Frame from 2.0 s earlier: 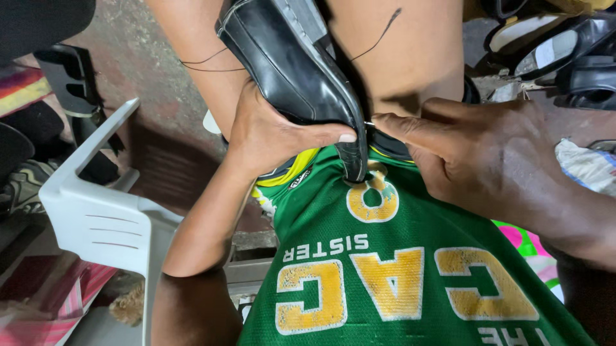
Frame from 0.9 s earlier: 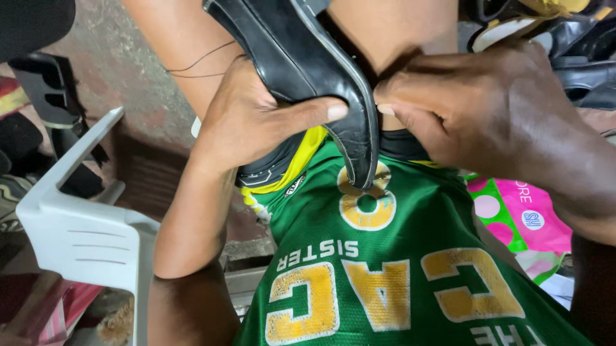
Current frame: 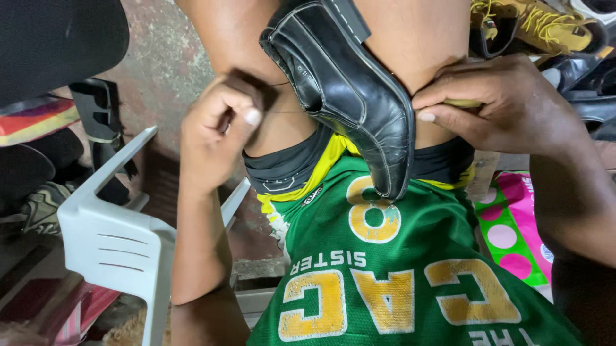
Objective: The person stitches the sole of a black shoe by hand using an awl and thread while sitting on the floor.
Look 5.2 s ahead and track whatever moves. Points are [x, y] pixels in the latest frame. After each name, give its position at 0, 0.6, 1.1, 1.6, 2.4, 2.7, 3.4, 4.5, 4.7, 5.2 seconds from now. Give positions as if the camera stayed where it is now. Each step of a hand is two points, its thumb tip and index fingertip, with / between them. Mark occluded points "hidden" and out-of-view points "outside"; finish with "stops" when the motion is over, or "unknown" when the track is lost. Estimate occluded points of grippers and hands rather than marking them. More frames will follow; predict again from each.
black leather shoe: [348, 91] [338, 85] [330, 85] [328, 86] [328, 94] [331, 90] [353, 78] [341, 83] [338, 87] [349, 84]
wooden-handled awl: [452, 104] [429, 115] hidden hidden [424, 113] [445, 105] [445, 138] [421, 119] [411, 99] [448, 131]
black thread: [277, 94] [240, 90] [239, 86] [241, 88] [250, 84] [414, 114] [430, 141] [393, 115] [392, 101] [437, 82]
left hand: [266, 113]/[258, 109] [338, 106]/[344, 90] [338, 116]/[339, 93] [339, 115]/[340, 92] [332, 122]/[336, 98] [332, 114]/[338, 98] [415, 126]/[414, 109] [413, 166]/[418, 39] [415, 171]/[422, 29] [425, 172]/[425, 24]
right hand: [429, 113]/[419, 101] [430, 114]/[412, 104] [431, 126]/[412, 117] [432, 124]/[413, 110] [414, 124]/[448, 101] [423, 128]/[479, 101] [424, 164]/[441, 130] [397, 126]/[419, 118] [410, 98]/[428, 99] [471, 133]/[468, 100]

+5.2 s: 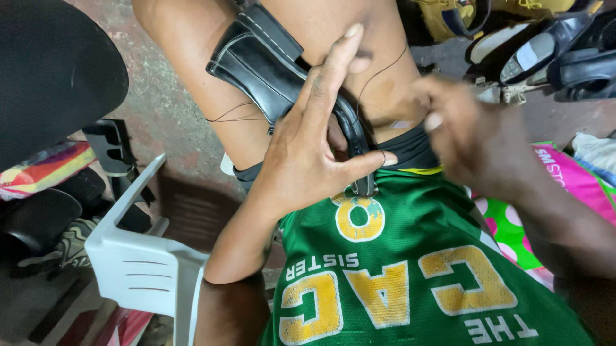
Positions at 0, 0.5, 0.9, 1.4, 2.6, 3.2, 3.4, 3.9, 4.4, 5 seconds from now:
black leather shoe: [289, 94] [296, 98] [293, 94] [294, 96] [305, 124] [286, 110] [281, 111] [268, 128] [261, 106] [268, 97]
wooden-handled awl: [412, 119] [413, 124] [382, 118] [425, 128] [388, 100] [404, 113] [449, 69] [334, 192] [333, 136] [336, 123]
black thread: [371, 79] [373, 88] [208, 119] [377, 102] [355, 102] [353, 122] [186, 127] stops
left hand: [383, 166]/[344, 27] [252, 134]/[246, 128] [137, 109]/[128, 136] [267, 119]/[258, 115] [286, 153]/[260, 157] [305, 129]/[298, 109] [280, 153]/[276, 128] [276, 183]/[276, 147] [301, 152]/[290, 127] [321, 137]/[297, 111]
right hand: [435, 118]/[424, 85] [395, 140]/[393, 87] [346, 150]/[351, 98] [413, 167]/[410, 83] [361, 103]/[377, 121] [409, 80]/[388, 108] [443, 76]/[421, 61] [357, 189]/[330, 183] [365, 142]/[338, 129] [370, 125]/[344, 117]

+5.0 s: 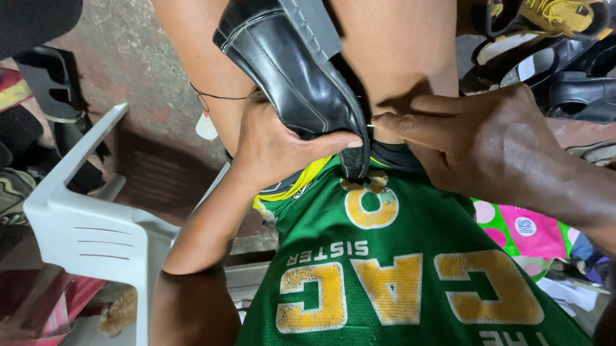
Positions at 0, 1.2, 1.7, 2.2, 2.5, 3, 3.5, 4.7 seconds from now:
black leather shoe: [303, 82] [321, 76] [333, 76] [346, 83] [342, 78] [340, 81] [327, 79] [315, 82]
wooden-handled awl: [377, 126] hidden [441, 109] [451, 109] [449, 104] [449, 109] [444, 118] [392, 129]
black thread: [214, 95] [214, 95] [233, 75] [247, 86] [217, 86] [274, 115] [205, 86] hidden
left hand: [357, 139]/[334, 104] [356, 119]/[351, 95] [122, 69]/[113, 56] [118, 67]/[105, 64] [291, 133]/[292, 102] [245, 122]/[238, 129] [300, 92]/[294, 94] [329, 110]/[330, 89]
right hand: [415, 135]/[390, 121] [401, 108]/[392, 103] [422, 112]/[406, 102] [423, 116]/[412, 106] [421, 114]/[410, 104] [430, 125]/[411, 109] [420, 120]/[403, 110] [408, 142]/[395, 116]

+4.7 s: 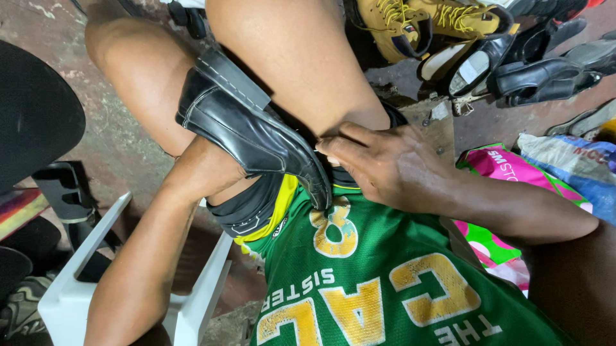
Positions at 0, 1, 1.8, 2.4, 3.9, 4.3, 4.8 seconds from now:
black leather shoe: [258, 133] [263, 128] [253, 126] [255, 124] [253, 130] [273, 124] [262, 123]
wooden-handled awl: [327, 157] [364, 125] [367, 158] [382, 147] [345, 149] [351, 139] [342, 143]
black thread: hidden [342, 136] [206, 163] [348, 155] [206, 145] [225, 151] [181, 146]
left hand: [275, 152]/[274, 134] [264, 150]/[272, 141] [315, 154]/[306, 144] [317, 167]/[317, 113] [213, 172]/[195, 193] [225, 174]/[210, 155] [69, 156]/[80, 170]
right hand: [344, 164]/[326, 146] [342, 146]/[382, 122] [343, 189]/[356, 153] [378, 170]/[380, 181] [321, 180]/[323, 123] [320, 164]/[325, 119] [314, 168]/[316, 124]

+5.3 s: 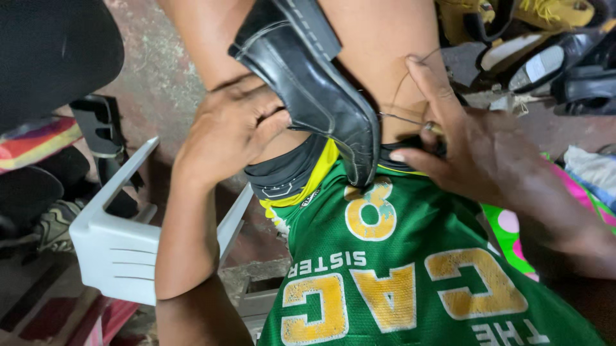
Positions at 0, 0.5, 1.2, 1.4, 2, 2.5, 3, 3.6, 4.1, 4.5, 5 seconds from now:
black leather shoe: [313, 85] [315, 87] [311, 102] [309, 102] [317, 90] [299, 105] [296, 109] [296, 92] [296, 86] [297, 90] [304, 84]
wooden-handled awl: [425, 125] [418, 123] [417, 94] [415, 99] [424, 98] [398, 167] [360, 175] [364, 130] hidden hidden hidden
black thread: [397, 94] [437, 78] [371, 108] [364, 114] [239, 105] [221, 88] stops
left hand: [289, 113]/[288, 96] [283, 103]/[256, 119] [304, 134]/[310, 118] [299, 147]/[275, 141] [353, 124]/[341, 111] [300, 159]/[298, 130] [300, 164]/[303, 131] [343, 148]/[323, 109] [343, 147]/[321, 109] [337, 140]/[326, 113] [316, 123]/[307, 108]
right hand: [406, 159]/[424, 62] [399, 142]/[405, 116] [397, 99]/[402, 120] [382, 102]/[401, 122] [426, 74]/[409, 106] [412, 169]/[398, 149] [384, 182]/[354, 162] [397, 134]/[373, 121] [403, 142]/[359, 119] [392, 122]/[374, 115] [393, 114]/[369, 106]

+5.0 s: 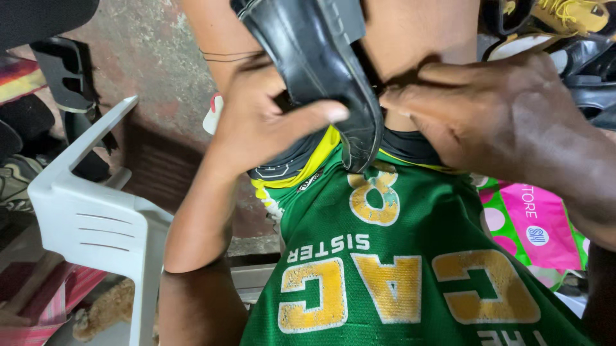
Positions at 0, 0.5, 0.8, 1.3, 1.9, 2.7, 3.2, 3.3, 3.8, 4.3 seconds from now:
black leather shoe: [322, 62] [339, 63] [335, 67] [322, 63] [311, 66] [316, 65] [335, 54] [321, 60] [344, 45] [342, 40]
wooden-handled awl: hidden [446, 90] [442, 93] [406, 105] [404, 104] [402, 102] [481, 71] [494, 80] [452, 115] [429, 120]
black thread: [229, 57] [237, 58] [264, 100] [218, 60] [230, 53] [246, 43] [425, 81] [421, 89] [439, 118] [399, 109]
left hand: [332, 109]/[323, 91] [280, 115]/[273, 85] [241, 97]/[233, 99] [300, 89]/[316, 87] [314, 104]/[321, 90] [317, 103]/[325, 84] [316, 80]/[327, 63] [292, 76]/[294, 62] [415, 103]/[413, 87] [353, 84]/[346, 74]
right hand: [421, 105]/[395, 94] [422, 95]/[406, 86] [423, 103]/[405, 88] [425, 110]/[402, 99] [414, 153]/[396, 100] [407, 107]/[421, 95] [437, 88]/[496, 81] [452, 88]/[509, 82] [422, 128]/[456, 102] [410, 123]/[415, 111]

